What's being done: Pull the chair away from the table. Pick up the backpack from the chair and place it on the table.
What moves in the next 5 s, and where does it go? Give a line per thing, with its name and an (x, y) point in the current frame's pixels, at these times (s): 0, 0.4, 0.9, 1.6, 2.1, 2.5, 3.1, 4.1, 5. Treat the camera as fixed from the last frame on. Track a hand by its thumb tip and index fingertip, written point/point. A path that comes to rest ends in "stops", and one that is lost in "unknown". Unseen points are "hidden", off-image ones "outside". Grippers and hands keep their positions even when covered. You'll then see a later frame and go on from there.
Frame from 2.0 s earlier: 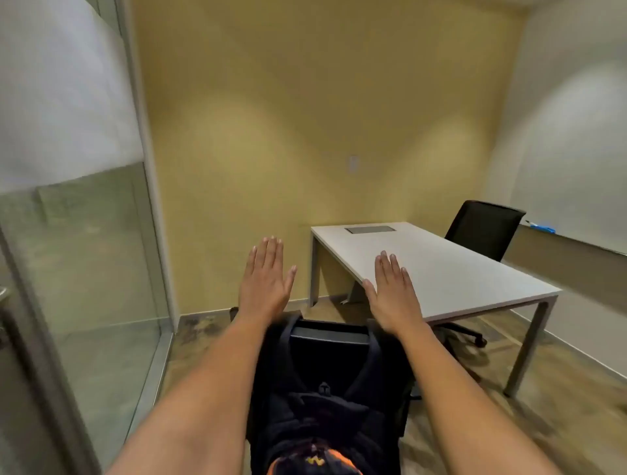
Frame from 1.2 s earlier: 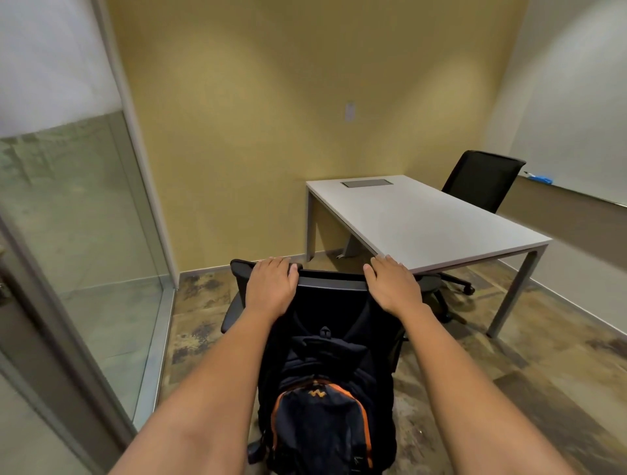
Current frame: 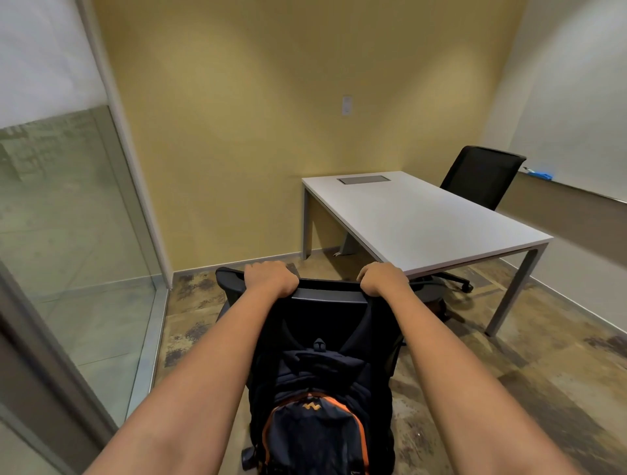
black backpack with orange trim: (317, 413) (331, 414) (367, 410) (364, 421) (342, 437) (333, 463) (155, 450) (8, 190) (118, 143)
left hand: (285, 276)/(282, 272) (283, 275)/(286, 272) (293, 278)/(299, 272) (311, 279)/(273, 279) (250, 304)/(244, 316) (251, 323)/(258, 333) (159, 235)/(175, 246) (122, 199)/(97, 211) (141, 136)/(139, 157)
right hand: (367, 285)/(359, 281) (391, 273)/(381, 274) (439, 267)/(414, 268) (472, 318)/(454, 305) (431, 332)/(416, 323) (321, 364)/(314, 339) (163, 271)/(171, 279) (118, 112)/(128, 122) (199, 155)/(199, 163)

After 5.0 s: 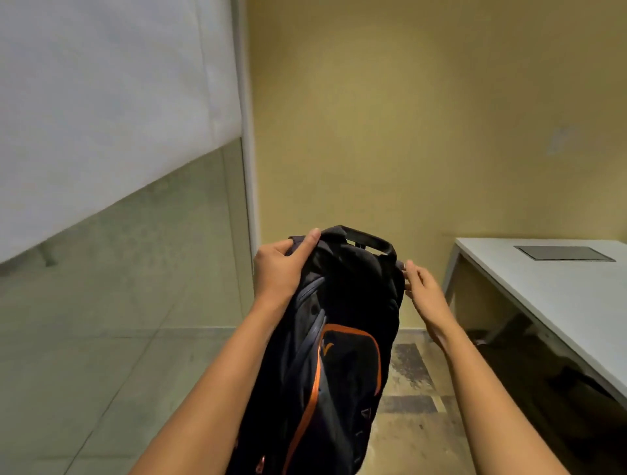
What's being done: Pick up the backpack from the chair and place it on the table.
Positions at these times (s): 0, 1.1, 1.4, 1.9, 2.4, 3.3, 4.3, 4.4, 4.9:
black backpack with orange trim: (328, 367) (395, 226) (420, 212) (446, 197) (487, 183) (524, 189) (526, 197) stops
left hand: (318, 229)/(299, 267) (373, 160)/(358, 177) (409, 148)/(392, 164) (439, 138)/(424, 152) (467, 151)/(467, 154) (503, 163)/(492, 166) (508, 180)/(492, 178) (508, 181)/(488, 176) (507, 191)/(506, 175)
right hand: (404, 258)/(391, 266) (440, 184)/(435, 186) (471, 175)/(466, 179) (500, 158)/(490, 168) (543, 134)/(538, 140) (563, 154)/(561, 159) (557, 180)/(562, 184) (557, 181)/(564, 184) (535, 195)/(554, 191)

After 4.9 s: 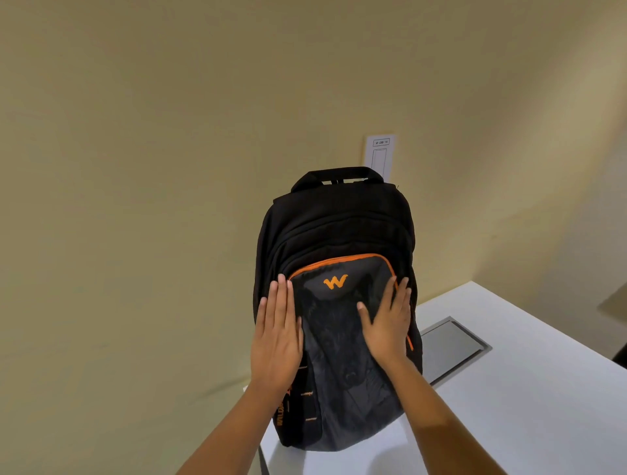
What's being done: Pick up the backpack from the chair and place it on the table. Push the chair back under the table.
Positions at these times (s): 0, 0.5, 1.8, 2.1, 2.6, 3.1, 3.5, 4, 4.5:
left hand: (295, 317)/(283, 280) (294, 306)/(275, 272) (192, 428)/(197, 371) outside/(112, 471) outside unknown
right hand: (359, 300)/(393, 279) (339, 311)/(355, 283) (280, 442)/(328, 400) outside outside unknown

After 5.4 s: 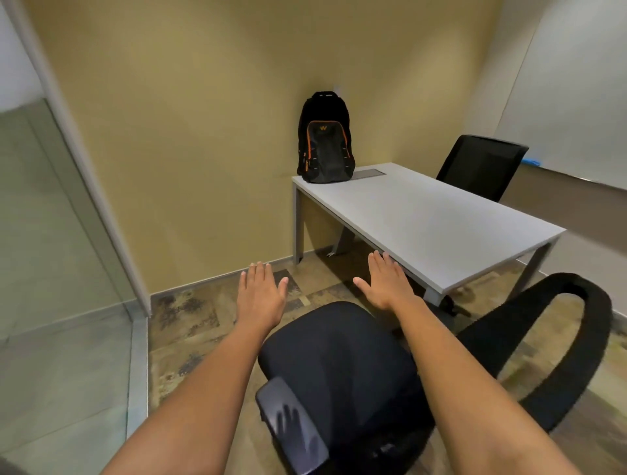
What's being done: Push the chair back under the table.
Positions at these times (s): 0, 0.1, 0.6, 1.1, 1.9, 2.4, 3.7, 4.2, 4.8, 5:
black wheeled office chair: (397, 402) (397, 402) (397, 402) (380, 380) (363, 382) (363, 395) (340, 391) (327, 359) (308, 322) (303, 311)
left hand: (284, 277)/(265, 262) (300, 279)/(279, 264) (438, 300)/(399, 290) (528, 338)/(483, 355) (421, 345)/(394, 357) (426, 359)/(404, 367) (340, 342)/(333, 364) (311, 287)/(311, 308) (282, 227)/(280, 241) (276, 216)/(274, 226)
right hand: (357, 275)/(372, 250) (377, 278)/(390, 251) (503, 298)/(503, 268) (537, 312)/(517, 319) (543, 327)/(522, 343) (520, 353)/(505, 371) (446, 334)/(434, 353) (399, 280)/(393, 300) (347, 226)/(347, 245) (335, 213)/(335, 231)

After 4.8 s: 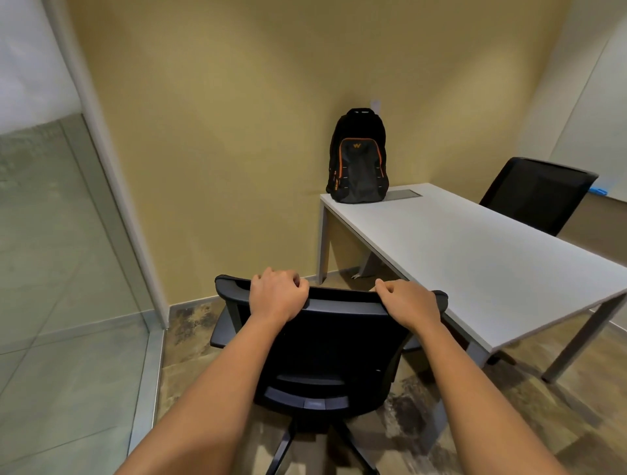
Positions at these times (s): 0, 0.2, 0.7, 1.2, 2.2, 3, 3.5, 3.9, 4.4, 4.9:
black wheeled office chair: (325, 360) (307, 326) (272, 273) (277, 239) (254, 195) (269, 184) (288, 175) (289, 170) (292, 167) (299, 167)
left hand: (299, 273)/(296, 289) (293, 256)/(291, 267) (278, 225)/(278, 234) (284, 203)/(284, 213) (282, 176)/(275, 188) (295, 167)/(292, 176) (313, 162)/(311, 171) (317, 157)/(318, 167) (320, 154)/(320, 163) (325, 155)/(324, 163)
right hand: (379, 277)/(376, 298) (364, 258)/(363, 278) (337, 230)/(332, 244) (334, 210)/(330, 223) (314, 191)/(306, 203) (320, 180)/(310, 192) (334, 174)/(325, 185) (334, 167)/(327, 180) (337, 164)/(334, 178) (344, 164)/(342, 178)

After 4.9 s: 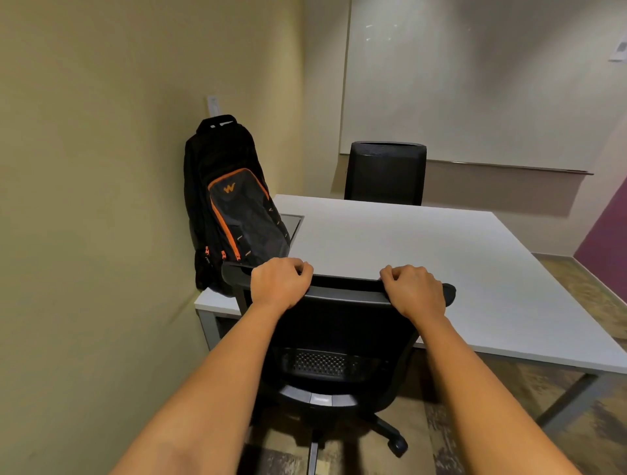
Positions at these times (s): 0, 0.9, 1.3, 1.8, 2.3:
black wheeled office chair: (333, 351) (331, 376) (336, 397) (350, 415) (350, 415)
left hand: (304, 258)/(303, 275) (296, 281)/(301, 276) (290, 296)/(290, 279) (294, 311)/(286, 285) (286, 223)/(268, 192)
right hand: (390, 263)/(394, 292) (387, 289)/(386, 306) (393, 303)/(390, 318) (401, 331)/(398, 303) (626, 296)/(582, 263)

